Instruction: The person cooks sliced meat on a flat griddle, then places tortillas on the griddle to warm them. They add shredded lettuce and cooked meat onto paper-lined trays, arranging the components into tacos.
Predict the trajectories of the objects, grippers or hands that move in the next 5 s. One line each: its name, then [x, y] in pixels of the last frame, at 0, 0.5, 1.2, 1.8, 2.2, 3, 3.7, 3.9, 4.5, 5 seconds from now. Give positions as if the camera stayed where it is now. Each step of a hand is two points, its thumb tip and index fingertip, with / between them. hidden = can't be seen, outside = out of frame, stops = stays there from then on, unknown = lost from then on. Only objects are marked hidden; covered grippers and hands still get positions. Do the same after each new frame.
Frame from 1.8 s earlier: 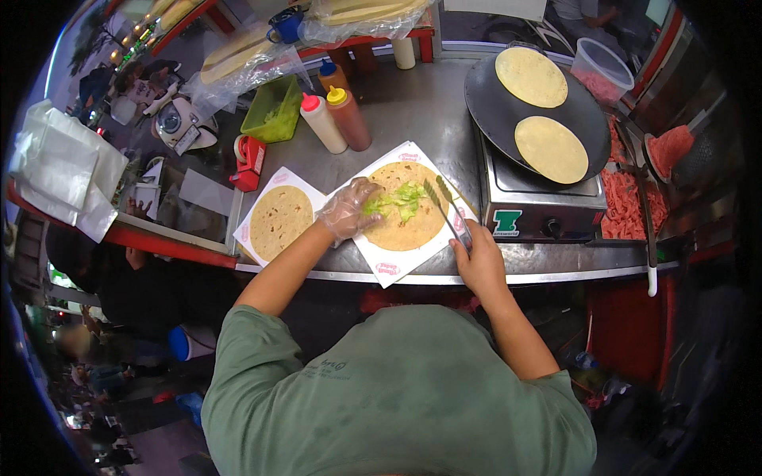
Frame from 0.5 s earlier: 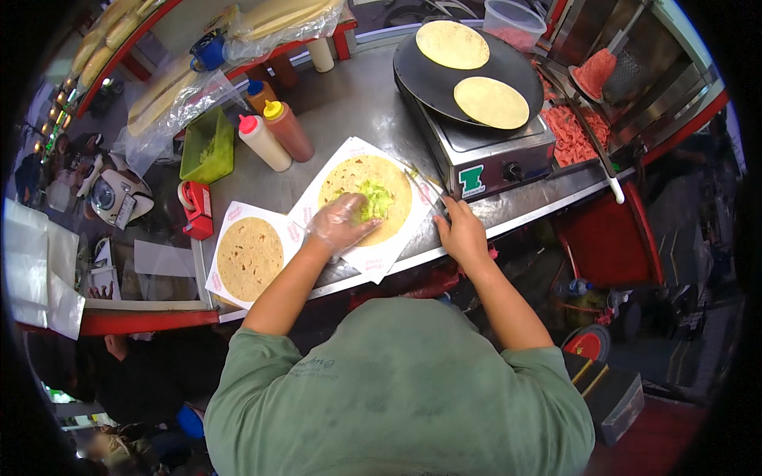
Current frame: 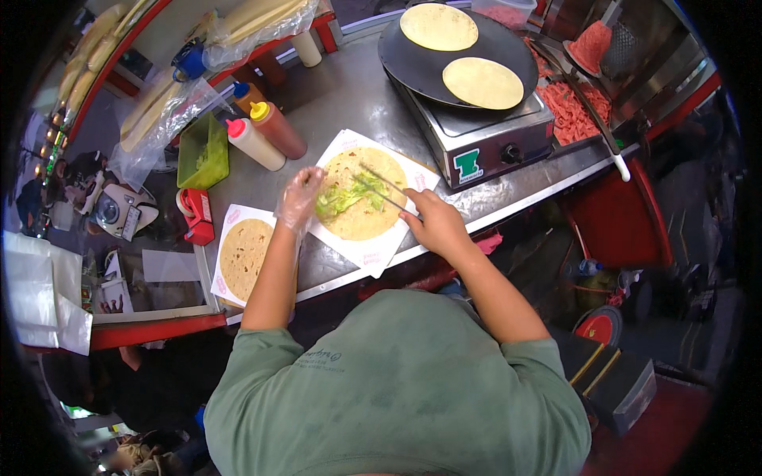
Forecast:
metal tongs: [388, 193] [408, 204] [412, 178] [439, 205] [462, 225] [277, 242] [215, 150] [221, 176] [214, 153] [277, 237]
bunch of shredded lettuce: [349, 196] [372, 188] [357, 191] stops
bunch of shredded lettuce: hidden hidden hidden hidden [200, 161] [261, 261] [265, 254] [257, 258] [248, 262] [257, 257]
left hand: [321, 171]/[323, 175] [350, 136]/[361, 140] [231, 256]/[229, 256] [205, 151]/[203, 146] [193, 145]/[191, 140] [264, 280]/[246, 259] [274, 271]/[270, 264] [273, 277]/[266, 271] [258, 281]/[255, 281] [245, 272]/[244, 275]
right hand: [405, 215]/[409, 193] [426, 229]/[429, 208] [430, 204]/[432, 184] [448, 239]/[454, 218] [469, 258]/[475, 238] [300, 243]/[294, 227] [224, 162]/[228, 145] [238, 189]/[241, 169] [226, 164]/[226, 148] [303, 244]/[292, 226]

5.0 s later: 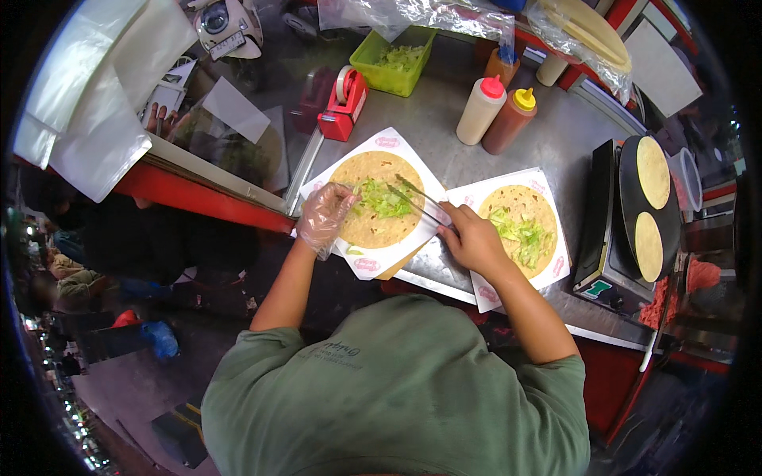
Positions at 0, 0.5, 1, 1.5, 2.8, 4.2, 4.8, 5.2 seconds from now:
metal tongs: [420, 201] [407, 190] [433, 100] [554, 304] [676, 225] [674, 210] [655, 232] [657, 224]
pale tortilla: [648, 246] [648, 246] [648, 246] [648, 246] [648, 246] [667, 214] [670, 238] [641, 227]
bunch of red meat strips: hidden hidden hidden hidden [661, 185] [513, 245] [505, 250] [505, 250]
left hand: [352, 198]/[345, 198] [353, 257]/[350, 242] [358, 143]/[355, 135] [406, 102]/[408, 88] [464, 247]/[428, 199] [528, 265]/[532, 253] [656, 254]/[649, 238] [640, 228]/[631, 219]
right hand: [442, 230]/[443, 205] [433, 218]/[432, 197] [435, 133]/[437, 122] [539, 342]/[550, 318] [676, 257]/[676, 242] [681, 233]/[676, 223] [652, 251]/[654, 238] [655, 238]/[656, 228]

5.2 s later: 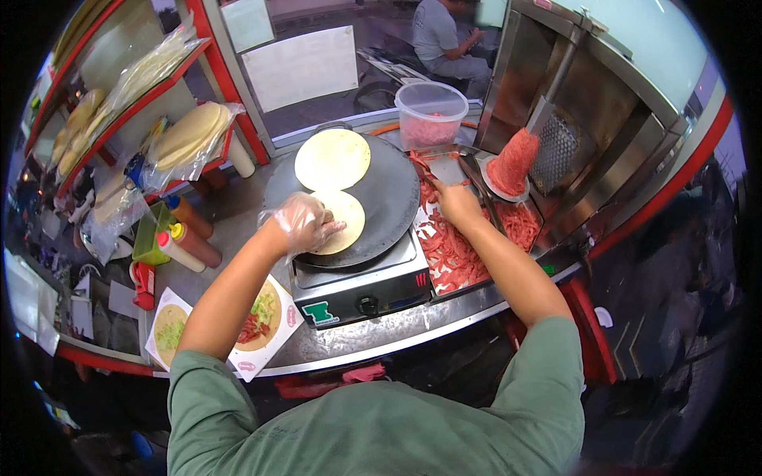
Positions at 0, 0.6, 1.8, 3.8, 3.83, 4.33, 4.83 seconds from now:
metal tongs: [431, 180] [319, 180] [191, 325] [304, 322] [304, 322] [297, 329] [278, 328]
pale tortilla: [332, 223] [310, 232] stops
bunch of red meat strips: [420, 165] [282, 178] [187, 344] [174, 349] stops
left hand: [337, 224]/[327, 224] [163, 361]/[155, 353] [187, 348]/[182, 344] [247, 328]/[246, 324] [246, 329]/[245, 325] [255, 330]/[256, 329] [229, 308]/[233, 309]
right hand: [438, 193]/[436, 183] [346, 204]/[342, 185] [214, 343]/[203, 319] [316, 349]/[320, 333] [316, 348]/[321, 332] [312, 350]/[314, 332] [304, 347]/[306, 331]

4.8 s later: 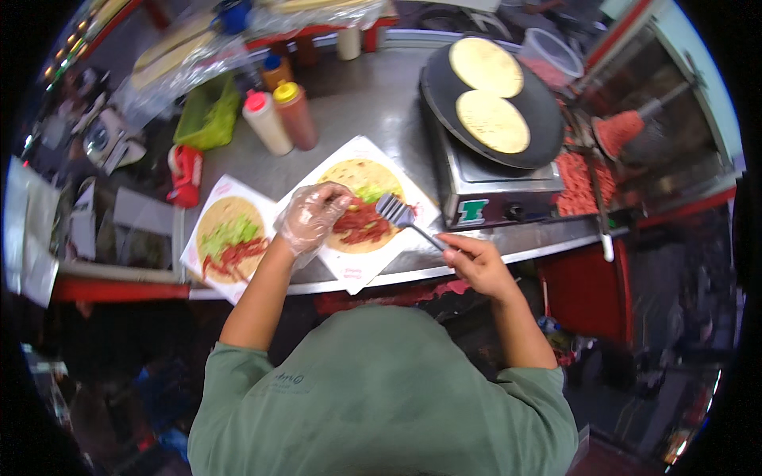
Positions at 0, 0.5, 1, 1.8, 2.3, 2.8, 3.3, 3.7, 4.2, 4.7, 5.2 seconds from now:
metal tongs: [411, 225] [599, 148] [573, 144] [539, 86] [490, 55] [569, 75] [573, 131] [582, 130] [289, 198] [298, 242] [312, 227]
pale tortilla: [493, 121] [493, 121] [493, 121] [493, 121] [493, 121] [465, 129] [471, 115] stops
single red meat strip: [354, 202] [552, 123] [536, 110] stops
left hand: [351, 197]/[346, 200] [554, 111]/[540, 112] [480, 242]/[485, 229] [415, 292]/[416, 278] [439, 271]/[437, 259] [465, 119]/[450, 104] [510, 326]/[515, 311] [334, 310]/[338, 306] [254, 277]/[215, 251] [239, 244]/[234, 239] [256, 258]/[249, 254]
right hand: [450, 248]/[443, 231] [605, 170]/[598, 164] [587, 164]/[582, 142] [550, 93]/[551, 104] [516, 72]/[514, 59] [568, 91]/[566, 95] [569, 140]/[569, 134] [581, 135]/[583, 128] [334, 207]/[318, 189] [324, 255]/[313, 231] [348, 249]/[345, 222]

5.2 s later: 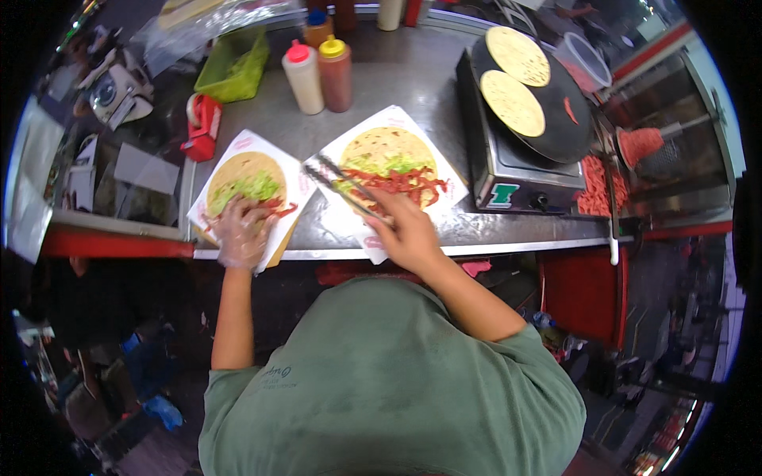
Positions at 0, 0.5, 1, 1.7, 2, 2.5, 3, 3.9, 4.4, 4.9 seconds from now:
metal tongs: [345, 190] [448, 210] [452, 215] [570, 111] [585, 115] [517, 76] [334, 196] [282, 201] [295, 193] [393, 150]
left hand: [274, 219]/[266, 214] [280, 211]/[272, 202] [337, 190]/[332, 179] [315, 200]/[306, 188] [285, 235]/[275, 227] [235, 230]/[229, 226] [253, 219]/[246, 211] [237, 210]/[231, 203] [238, 190]/[238, 193] [241, 179]/[241, 162]
right hand: [380, 217]/[380, 189] [456, 240]/[467, 219] [467, 248]/[479, 225] [569, 128]/[569, 121] [586, 131]/[586, 122] [535, 114]/[525, 96] [350, 220]/[355, 196] [313, 210]/[306, 193] [319, 203]/[317, 191] [441, 174]/[435, 153]

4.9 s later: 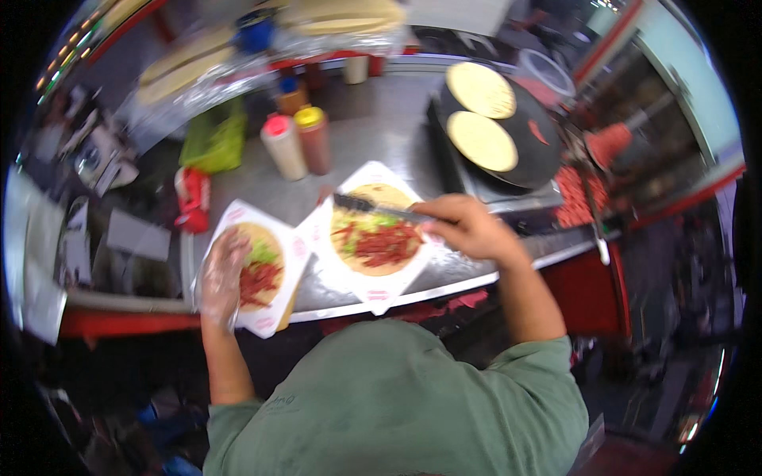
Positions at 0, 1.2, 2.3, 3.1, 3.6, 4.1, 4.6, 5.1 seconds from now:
metal tongs: [381, 211] [527, 101] [554, 107] [544, 92] [559, 97] [551, 152] [583, 127] [278, 272]
pale tortilla: [482, 140] [482, 140] [482, 140] [470, 129] [466, 120] stops
pale tortilla: [481, 90] [485, 95] [524, 97] [525, 79] [497, 86] stops
single red meat strip: [325, 196] [548, 158] stops
left hand: [241, 249]/[238, 231] [410, 296]/[406, 289] [429, 269]/[422, 260] [459, 127]/[447, 121] [461, 119]/[453, 109] [504, 328]/[504, 314] [376, 336]/[371, 326] [283, 306]/[272, 302]
right hand: [428, 227]/[420, 208] [539, 104]/[537, 109] [571, 120]/[568, 108] [554, 102]/[550, 106] [561, 111]/[561, 117] [557, 169]/[557, 161] [590, 143]/[589, 137] [305, 284]/[302, 267]

